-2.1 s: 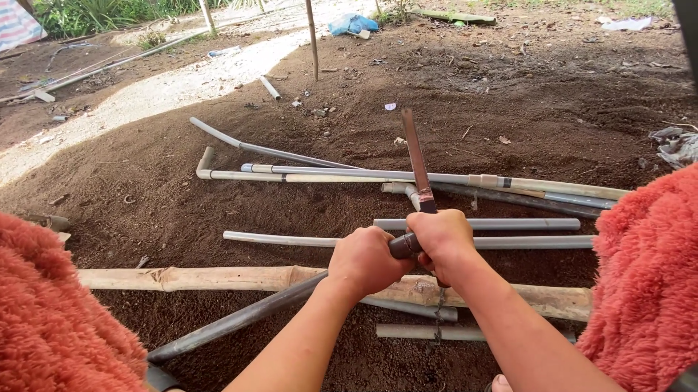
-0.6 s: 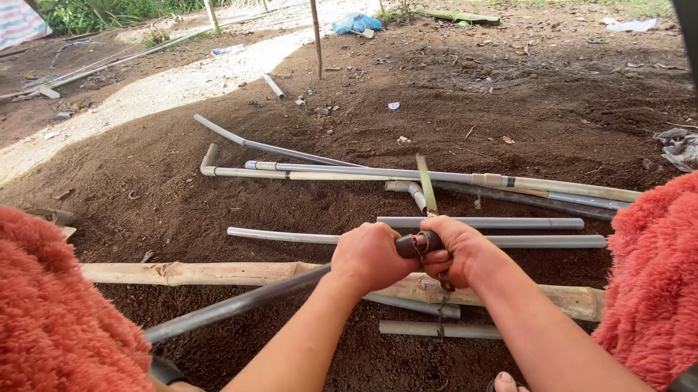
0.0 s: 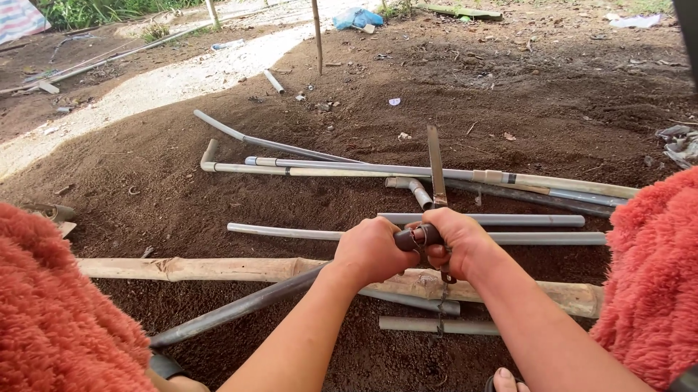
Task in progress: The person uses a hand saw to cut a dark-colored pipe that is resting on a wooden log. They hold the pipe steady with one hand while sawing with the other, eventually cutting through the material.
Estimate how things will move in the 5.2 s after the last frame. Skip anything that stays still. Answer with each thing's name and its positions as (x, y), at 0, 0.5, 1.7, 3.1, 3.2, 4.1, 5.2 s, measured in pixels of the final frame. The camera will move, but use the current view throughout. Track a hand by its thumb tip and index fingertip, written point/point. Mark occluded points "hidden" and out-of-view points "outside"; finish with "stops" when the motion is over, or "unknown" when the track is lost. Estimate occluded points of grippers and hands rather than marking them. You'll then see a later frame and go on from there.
small hand saw: (438, 191) (435, 194) (462, 170) (448, 161) (442, 158) (421, 179) (417, 190)
long dark pipe: (286, 286) (287, 285) (291, 273) (289, 298) (289, 294) (283, 308) (277, 280)
left hand: (407, 258)/(399, 261) (409, 254)/(401, 255) (407, 211)/(395, 218) (420, 243)/(402, 246) (410, 238)/(399, 242) (397, 269)/(390, 277) (385, 263)/(382, 262)
right hand: (427, 228)/(418, 227) (426, 225)/(425, 221) (445, 178)/(433, 194) (437, 176)/(445, 203) (431, 170)/(433, 193) (427, 196)/(441, 218) (423, 203)/(412, 221)

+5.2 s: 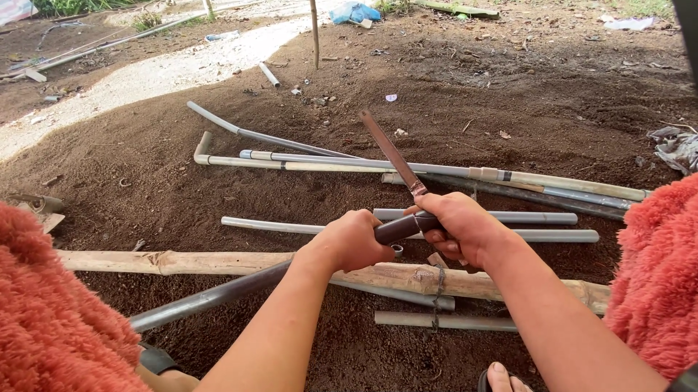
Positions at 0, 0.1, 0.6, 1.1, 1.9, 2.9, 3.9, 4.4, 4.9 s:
small hand saw: (414, 185) (413, 185) (419, 183) (429, 170) (427, 168) (410, 179) (414, 189) (416, 193) (435, 201)
long dark pipe: (273, 273) (273, 279) (276, 287) (282, 280) (280, 270) (273, 270) (269, 257) (270, 258) (274, 286)
left hand: (381, 257)/(378, 257) (383, 257)/(379, 257) (385, 253)/(379, 251) (376, 232)/(363, 230) (373, 213)/(365, 217) (359, 214)/(355, 215) (349, 210)/(354, 210) (354, 208)/(354, 211) (354, 236)/(348, 239)
right hand: (420, 198)/(408, 216) (418, 198)/(405, 215) (419, 195)/(421, 219) (423, 180)/(419, 195) (430, 170)/(411, 187) (409, 182)/(396, 192) (406, 196)/(406, 225) (400, 203)/(409, 241) (407, 215)/(411, 235)

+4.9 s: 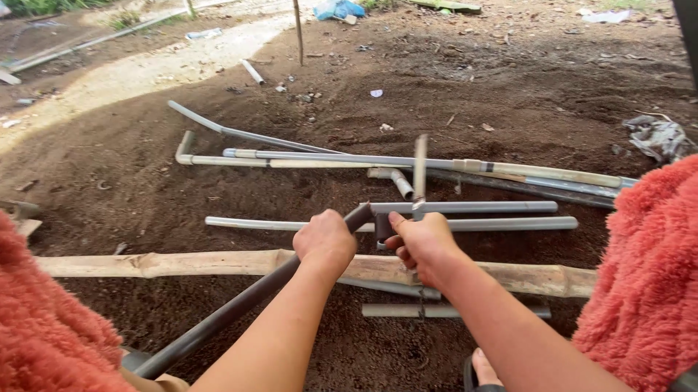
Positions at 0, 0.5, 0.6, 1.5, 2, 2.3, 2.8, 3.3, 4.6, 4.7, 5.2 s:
small hand saw: (420, 198) (385, 259) (391, 267) (397, 252) (406, 243) (420, 264) (425, 282) (410, 263) (410, 269) (408, 265) (408, 277)
long dark pipe: (262, 290) (286, 303) (287, 311) (299, 313) (305, 307) (323, 295) (291, 321) (302, 323) (272, 330) (277, 325) (300, 304)
left hand: (341, 236)/(336, 239) (360, 268)/(352, 268) (364, 278)/(356, 279) (371, 278)/(366, 281) (382, 272)/(383, 280) (388, 268)/(387, 278) (392, 267)/(378, 284) (373, 277)/(377, 284) (383, 258)/(368, 296) (389, 258)/(366, 297) (402, 253)/(372, 280)
right hand: (393, 213)/(398, 233) (383, 309)/(402, 276) (391, 322)/(395, 306) (416, 312)/(415, 304) (410, 266)/(405, 280) (446, 330)/(443, 285) (452, 342)/(448, 328) (428, 321)/(428, 302) (425, 314)/(424, 320) (434, 315)/(430, 299) (428, 340)/(428, 332)

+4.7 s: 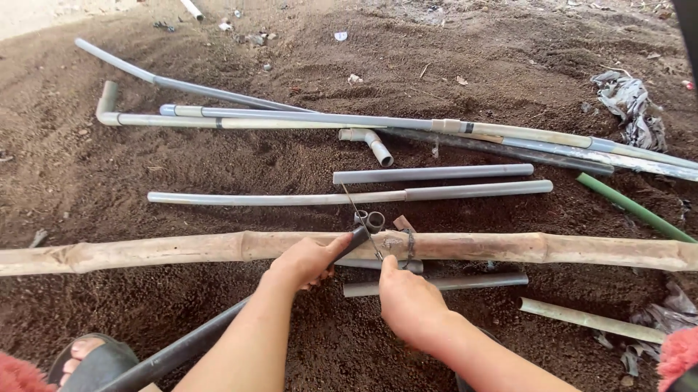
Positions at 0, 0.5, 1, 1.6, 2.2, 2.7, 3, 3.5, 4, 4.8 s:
small hand saw: (372, 242) (373, 257) (394, 237) (390, 242) (395, 237) (393, 241) (396, 237) (387, 242) (386, 234) (401, 255)
long dark pipe: (224, 319) (251, 291) (264, 288) (259, 294) (259, 298) (262, 298) (260, 298) (258, 299) (261, 298) (251, 302)
left hand: (351, 235)/(326, 278) (364, 228)/(331, 257) (369, 226)/(337, 257) (373, 227)/(338, 257) (377, 228)/(338, 259) (376, 228)/(336, 261) (376, 228)/(335, 261) (378, 227)/(338, 264) (380, 226)/(343, 262) (378, 221)/(340, 257)
right hand: (399, 294)/(395, 276) (396, 323)/(395, 313) (428, 291)/(428, 310) (420, 301)/(428, 307) (424, 285)/(419, 279) (428, 301)/(425, 321) (425, 291)/(417, 307) (429, 313)/(429, 328) (421, 314)/(439, 327) (411, 298)/(421, 333)

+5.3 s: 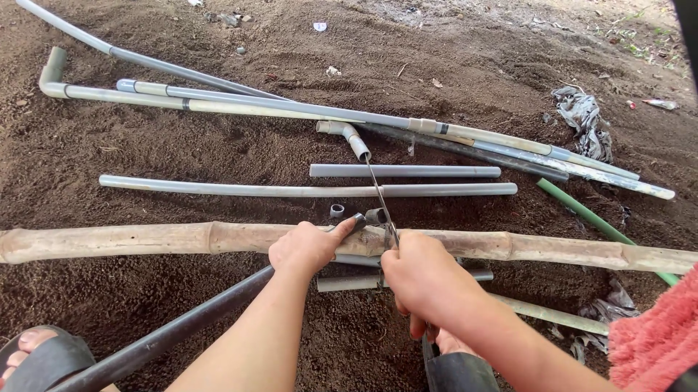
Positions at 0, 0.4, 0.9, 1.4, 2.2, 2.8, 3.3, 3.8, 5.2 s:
small hand saw: (392, 229) (394, 238) (380, 246) (375, 235) (373, 233) (382, 239) (381, 239) (406, 208) (510, 189)
long dark pipe: (218, 307) (218, 306) (216, 307) (216, 308) (214, 308) (213, 316) (219, 311) (238, 284) (332, 233)
left hand: (355, 221)/(315, 257) (358, 221)/(316, 258) (360, 222)/(322, 264) (360, 222)/(320, 262) (360, 225)/(320, 256) (368, 225)/(334, 270) (371, 226)/(336, 270) (350, 185)/(344, 225) (456, 173)/(443, 207)
right hand: (400, 263)/(393, 280) (408, 273)/(407, 284) (400, 295)/(397, 293) (396, 279)/(398, 281) (392, 278)/(391, 273) (405, 286)/(404, 283) (401, 285)/(403, 280) (429, 259)/(430, 254) (504, 244)/(493, 237)

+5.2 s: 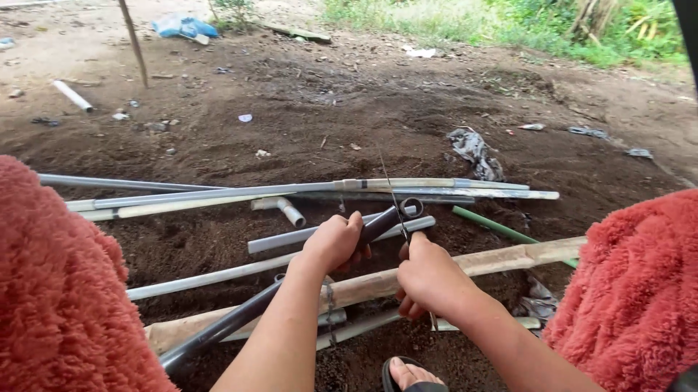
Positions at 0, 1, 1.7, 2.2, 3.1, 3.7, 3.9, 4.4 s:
small hand saw: (402, 224) (439, 207) (442, 210) (423, 194) (405, 196) (403, 162) (411, 161) (415, 213)
long dark pipe: (262, 302) (321, 276) (281, 305) (337, 270) (336, 278) (318, 285) (290, 246) (357, 197)
left hand: (360, 220)/(361, 250) (406, 197)/(416, 233) (422, 197)/(414, 232) (407, 180)/(401, 219) (400, 180)/(389, 218) (388, 150)/(377, 203) (396, 151)/(377, 195) (368, 226)/(347, 219)
right hand: (407, 273)/(403, 267) (439, 219)/(431, 219) (443, 227)/(469, 191) (425, 201)/(444, 169) (410, 208)/(419, 170) (396, 174)/(429, 111) (409, 176)/(437, 115) (417, 228)/(420, 168)

